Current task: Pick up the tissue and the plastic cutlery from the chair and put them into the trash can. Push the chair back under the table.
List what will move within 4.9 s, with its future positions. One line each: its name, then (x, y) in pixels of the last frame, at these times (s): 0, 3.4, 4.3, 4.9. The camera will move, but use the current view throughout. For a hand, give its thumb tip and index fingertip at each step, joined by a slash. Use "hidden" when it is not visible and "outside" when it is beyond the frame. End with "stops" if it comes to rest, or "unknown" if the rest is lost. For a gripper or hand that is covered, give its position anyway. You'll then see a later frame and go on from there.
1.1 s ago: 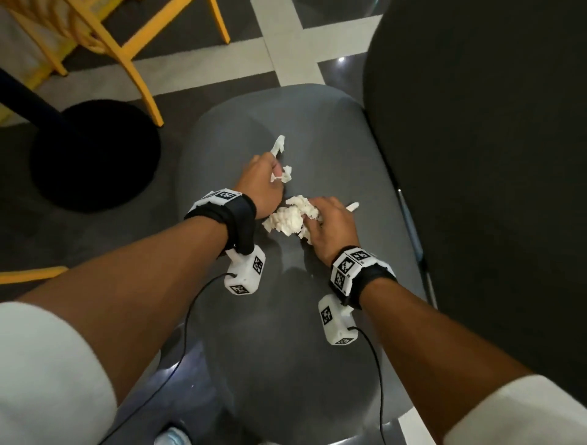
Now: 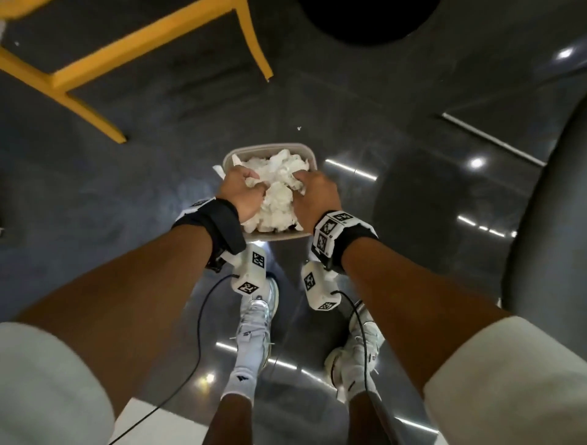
gray padded chair: (555, 248) (555, 248) outside hidden

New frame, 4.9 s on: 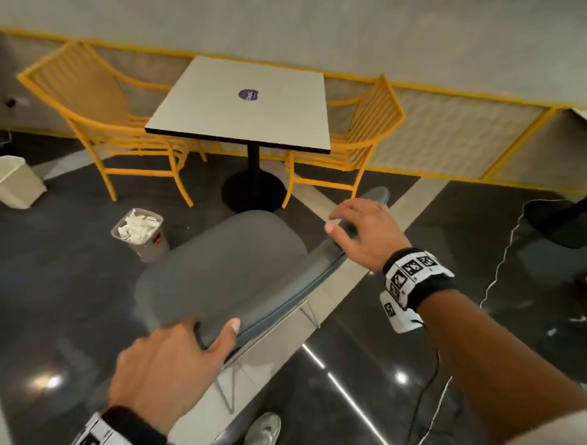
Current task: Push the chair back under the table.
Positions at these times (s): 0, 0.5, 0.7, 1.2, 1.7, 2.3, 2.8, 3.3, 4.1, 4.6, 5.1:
gray padded chair: (252, 280) (263, 264) (260, 273) (245, 292) (198, 305) (111, 323) (124, 307) (152, 271) (164, 188) (176, 158) (194, 131)
left hand: (238, 325)/(198, 346) (231, 321)/(215, 349) (227, 319)/(205, 354) (192, 316)/(168, 343) (82, 313)/(65, 325) (5, 316)/outside outside (27, 271)/(38, 281) (85, 175)/(88, 187) (107, 138)/(108, 151) (132, 110)/(131, 123)
right hand: (329, 225)/(331, 220) (339, 210)/(348, 226) (341, 213)/(349, 229) (336, 221)/(350, 241) (294, 269)/(309, 295) (241, 300)/(253, 331) (252, 303)/(262, 322) (260, 273)/(261, 288) (257, 191)/(260, 207) (260, 160)/(263, 176) (268, 130)/(274, 145)

